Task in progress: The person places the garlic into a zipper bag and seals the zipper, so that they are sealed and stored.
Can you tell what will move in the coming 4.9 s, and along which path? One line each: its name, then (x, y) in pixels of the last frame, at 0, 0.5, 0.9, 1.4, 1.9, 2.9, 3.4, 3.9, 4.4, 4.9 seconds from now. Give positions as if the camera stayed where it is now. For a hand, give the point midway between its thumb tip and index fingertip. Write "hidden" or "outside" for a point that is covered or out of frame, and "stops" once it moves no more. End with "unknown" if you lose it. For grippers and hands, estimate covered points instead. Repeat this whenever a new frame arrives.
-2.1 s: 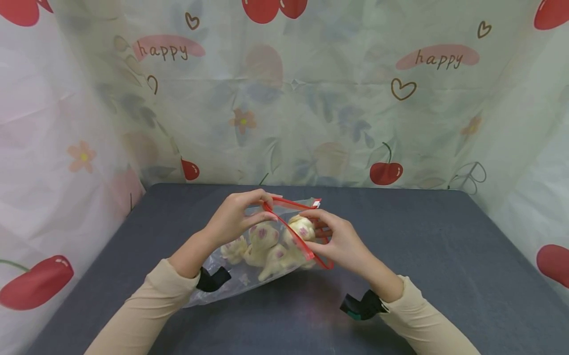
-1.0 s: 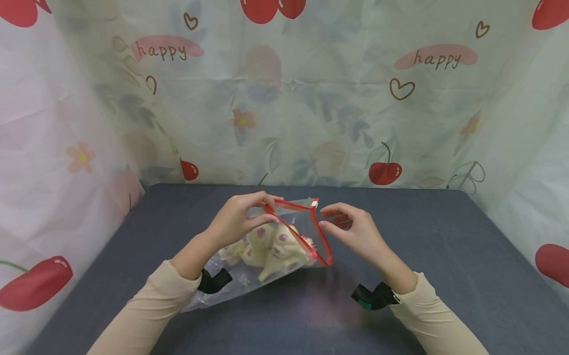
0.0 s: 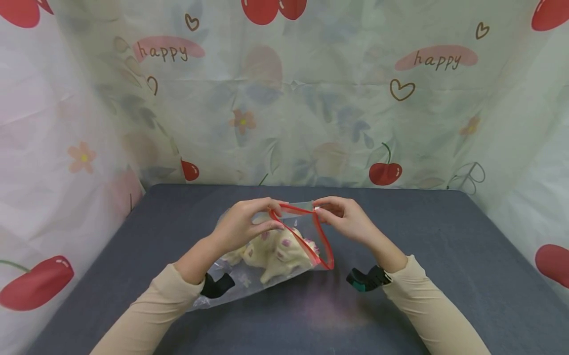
clear zipper bag with red seal: (262, 252) (264, 252) (265, 251) (268, 249) (264, 244) (270, 243) (280, 233) (283, 230) (284, 234) (282, 235)
garlic bulb: (304, 248) (305, 248) (305, 248) (308, 247) (309, 245) (316, 250) (321, 238) (304, 230) (291, 232) (295, 236)
left hand: (280, 223) (285, 222) (287, 224) (289, 221) (321, 262) (315, 279) (305, 270) (303, 270) (300, 289) (292, 288)
right hand: (313, 208) (314, 204) (316, 201) (318, 199) (319, 200) (332, 197) (345, 184) (348, 183) (351, 195) (354, 213)

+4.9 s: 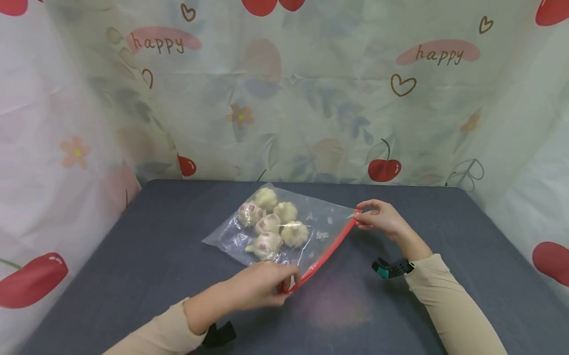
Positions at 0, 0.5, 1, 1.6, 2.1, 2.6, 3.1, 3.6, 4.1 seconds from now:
clear zipper bag with red seal: (281, 233) (281, 233) (285, 245) stops
left hand: (291, 286) (286, 294) (323, 229) (353, 205) (347, 202) (347, 208) stops
right hand: (353, 210) (353, 221) (353, 223) (349, 218) (348, 218) (346, 217) (344, 218) (344, 216) (343, 221)

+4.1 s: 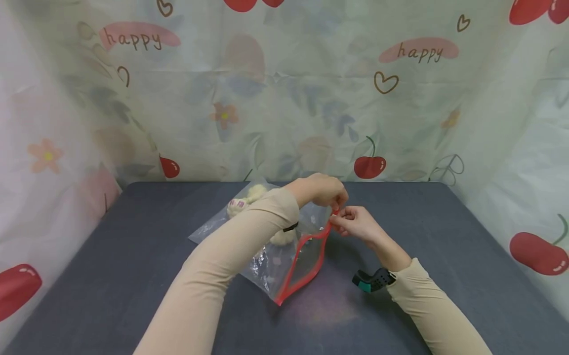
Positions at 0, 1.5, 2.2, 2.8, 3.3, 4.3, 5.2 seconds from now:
left hand: (334, 210) (330, 202) (329, 201) (329, 197) (328, 195) (327, 193) (327, 190)
right hand: (330, 220) (319, 244) (318, 242) (313, 253) (305, 265) (295, 280) (285, 296)

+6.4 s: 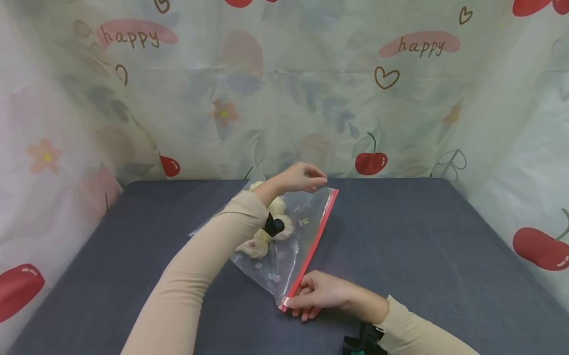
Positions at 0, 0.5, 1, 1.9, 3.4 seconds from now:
left hand: (324, 180) (259, 169) (223, 202) (222, 232) (230, 219)
right hand: (288, 300) (309, 259) (310, 254) (331, 233) (334, 231)

